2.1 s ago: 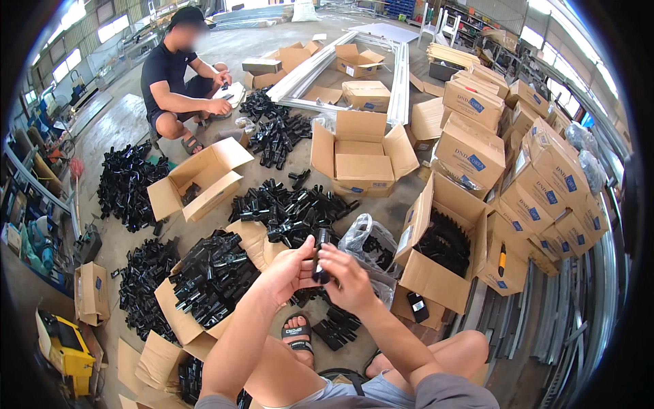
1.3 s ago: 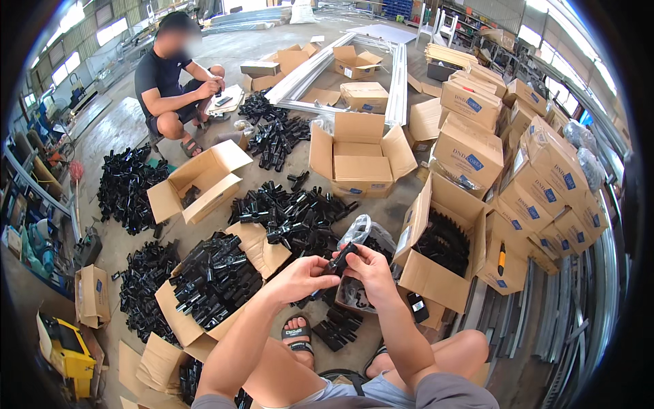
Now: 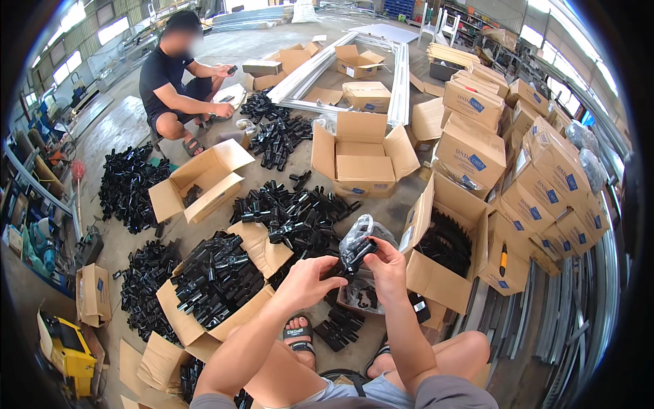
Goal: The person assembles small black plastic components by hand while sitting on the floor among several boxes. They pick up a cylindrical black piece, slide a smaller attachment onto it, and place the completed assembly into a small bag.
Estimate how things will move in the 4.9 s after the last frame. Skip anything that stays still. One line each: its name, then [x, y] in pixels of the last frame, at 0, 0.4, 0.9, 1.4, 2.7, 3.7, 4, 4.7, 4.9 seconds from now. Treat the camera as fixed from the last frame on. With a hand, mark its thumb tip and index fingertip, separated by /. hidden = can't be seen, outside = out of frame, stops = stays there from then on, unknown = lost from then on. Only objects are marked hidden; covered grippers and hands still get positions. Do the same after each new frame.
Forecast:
black tubular connector: [354, 258] [352, 263] [347, 262] [334, 254] [338, 264] [330, 262] [334, 264] [329, 261] [329, 266]
left hand: [345, 282]/[340, 269] [348, 290]/[341, 277] [339, 288]/[331, 275] [321, 278]/[318, 267] [325, 286]/[319, 276] [313, 278]/[312, 271] [319, 278]/[317, 270] [316, 279]/[310, 270] [317, 281]/[312, 272]
right hand: [362, 257]/[367, 238] [361, 258]/[363, 241] [358, 256]/[358, 240] [388, 240]/[386, 238] [379, 240]/[383, 235] [338, 252]/[338, 245] [333, 258]/[334, 247] [354, 252]/[356, 247] [340, 259]/[341, 255]

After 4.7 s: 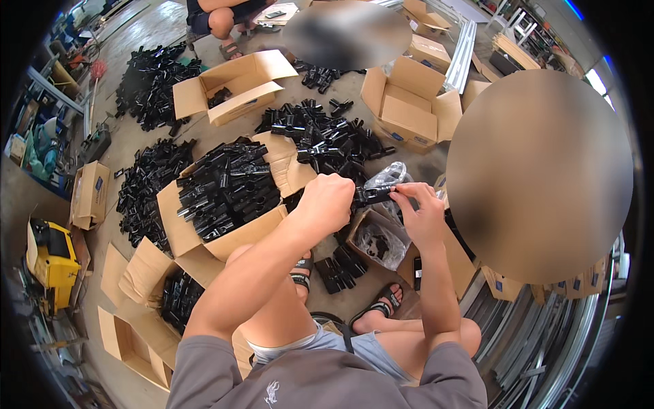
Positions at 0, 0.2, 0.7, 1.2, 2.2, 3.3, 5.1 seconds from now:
black tubular connector: [366, 195] [364, 201] [364, 200] [369, 195] [389, 160] [391, 160] [398, 179]
left hand: [344, 211]/[341, 200] [345, 215]/[342, 203] [342, 214]/[342, 202] [345, 207]/[357, 187] [386, 183]/[380, 150] [388, 191]/[383, 150] [388, 209]/[392, 167]
right hand: [395, 194]/[400, 190] [380, 197]/[382, 192] [379, 201]/[381, 197] [387, 193]/[388, 186] [369, 253]/[372, 249] [411, 168]/[413, 160] [423, 172]/[409, 182]

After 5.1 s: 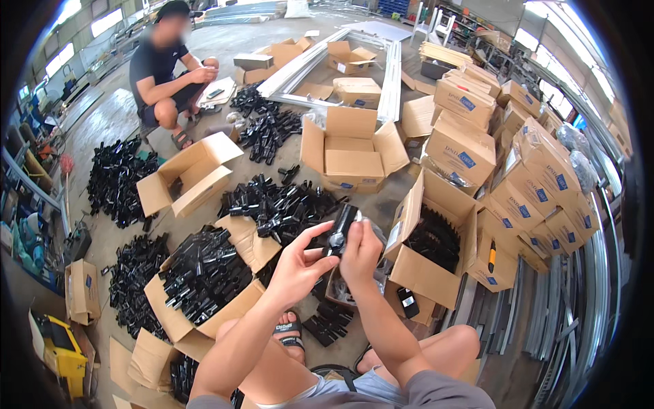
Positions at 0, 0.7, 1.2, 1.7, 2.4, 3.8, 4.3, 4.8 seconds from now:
black tubular connector: [338, 234] [262, 247] [186, 381] hidden hidden hidden hidden hidden
black tubular connector: hidden hidden hidden hidden [335, 327] [329, 327] [307, 280] [330, 271]
left hand: [336, 263]/[331, 226] [263, 283]/[237, 244] [190, 390]/[179, 379] [160, 355]/[162, 353] [345, 260]/[340, 250] [326, 268]/[323, 255] [317, 268]/[317, 254] [348, 272]/[343, 267]
right hand: [358, 222]/[351, 233] [376, 217]/[362, 236] [357, 241]/[353, 251] [360, 259]/[357, 267] [333, 338]/[338, 333] [332, 327]/[330, 331] [313, 277]/[308, 274] [336, 287]/[346, 270]

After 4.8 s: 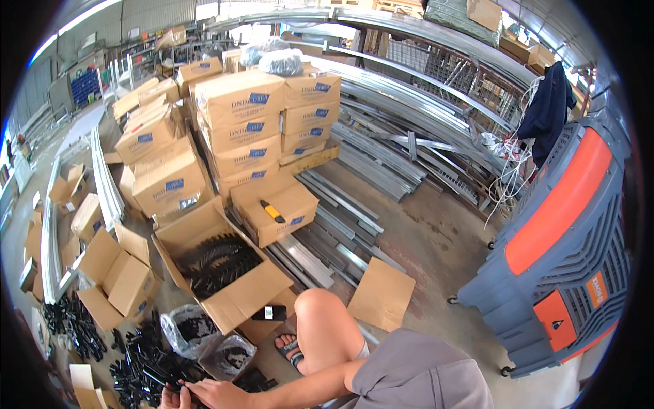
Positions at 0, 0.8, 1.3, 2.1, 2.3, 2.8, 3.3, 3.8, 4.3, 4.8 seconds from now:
black tubular connector: [182, 394] [200, 390] [186, 370] [172, 376] [166, 375] [142, 382] [153, 380] [157, 378] [159, 375] [150, 380]
left hand: [184, 385]/[180, 385] [204, 391]/[193, 377] [211, 388]/[197, 376] [200, 392]/[190, 382] [192, 391]/[183, 383] [159, 396]/[149, 390] [168, 397]/[159, 390] [169, 393]/[161, 388] [171, 392]/[162, 386] [162, 396]/[150, 391]
right hand: [199, 396]/[187, 381] [185, 366]/[183, 371] [183, 369]/[177, 362] [165, 374]/[162, 370] [158, 372]/[156, 369] [189, 317]/[189, 317] [198, 317]/[199, 317] [203, 325]/[200, 316] [200, 329]/[200, 321] [186, 340]/[184, 336]

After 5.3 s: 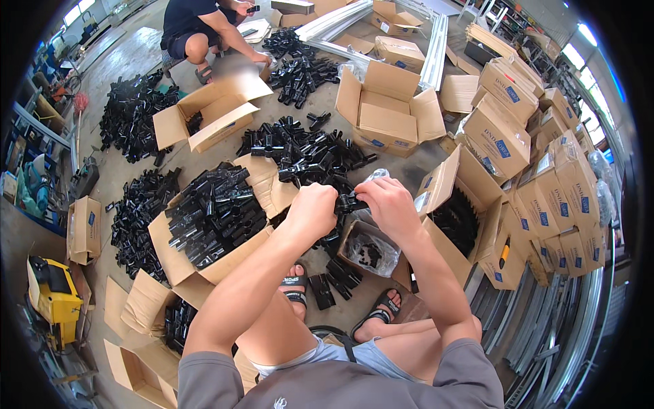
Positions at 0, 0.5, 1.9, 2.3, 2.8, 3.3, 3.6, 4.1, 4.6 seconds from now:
black tubular connector: [346, 202] [350, 208] [348, 169] [351, 169] [372, 180] [378, 185] [372, 185] [376, 181] [376, 187]
small metal screw: hidden hidden hidden hidden [394, 192] [396, 175] [391, 174] hidden hidden
left hand: [329, 217]/[331, 200] [328, 214]/[330, 210] [349, 188]/[336, 155] [351, 190]/[339, 159] [371, 208]/[361, 169] [373, 217]/[367, 174] [372, 214]/[363, 172] [369, 217]/[366, 173] [371, 219]/[369, 171]
right hand: [360, 195]/[362, 191] [363, 203]/[364, 199] [365, 254]/[365, 252] [367, 242]/[371, 242] [391, 196]/[397, 188] [389, 184]/[395, 178] [389, 184]/[391, 175] [392, 183]/[392, 181] [395, 182]/[394, 182]

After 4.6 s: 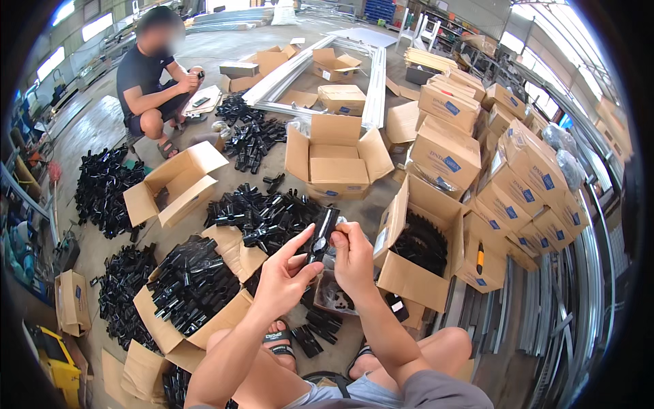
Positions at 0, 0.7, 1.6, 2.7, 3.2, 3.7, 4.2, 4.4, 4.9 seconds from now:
black tubular connector: [321, 239] [323, 237] [320, 237] [328, 243] [326, 243] [327, 243] [319, 242] [300, 243] [318, 261]
left hand: [321, 268]/[312, 226] [322, 265]/[311, 224] [320, 264]/[310, 225] [323, 270]/[318, 231] [324, 269]/[319, 230] [321, 272]/[318, 233] [300, 244]/[299, 240] [292, 242]/[304, 251] [321, 278]/[315, 263]
right hand: [336, 231]/[337, 231] [337, 234]/[339, 230] [338, 229]/[333, 233] [347, 231]/[342, 236] [347, 230]/[340, 243] [344, 229]/[341, 231] [321, 255]/[333, 236] [295, 283]/[296, 270] [320, 247]/[318, 238]

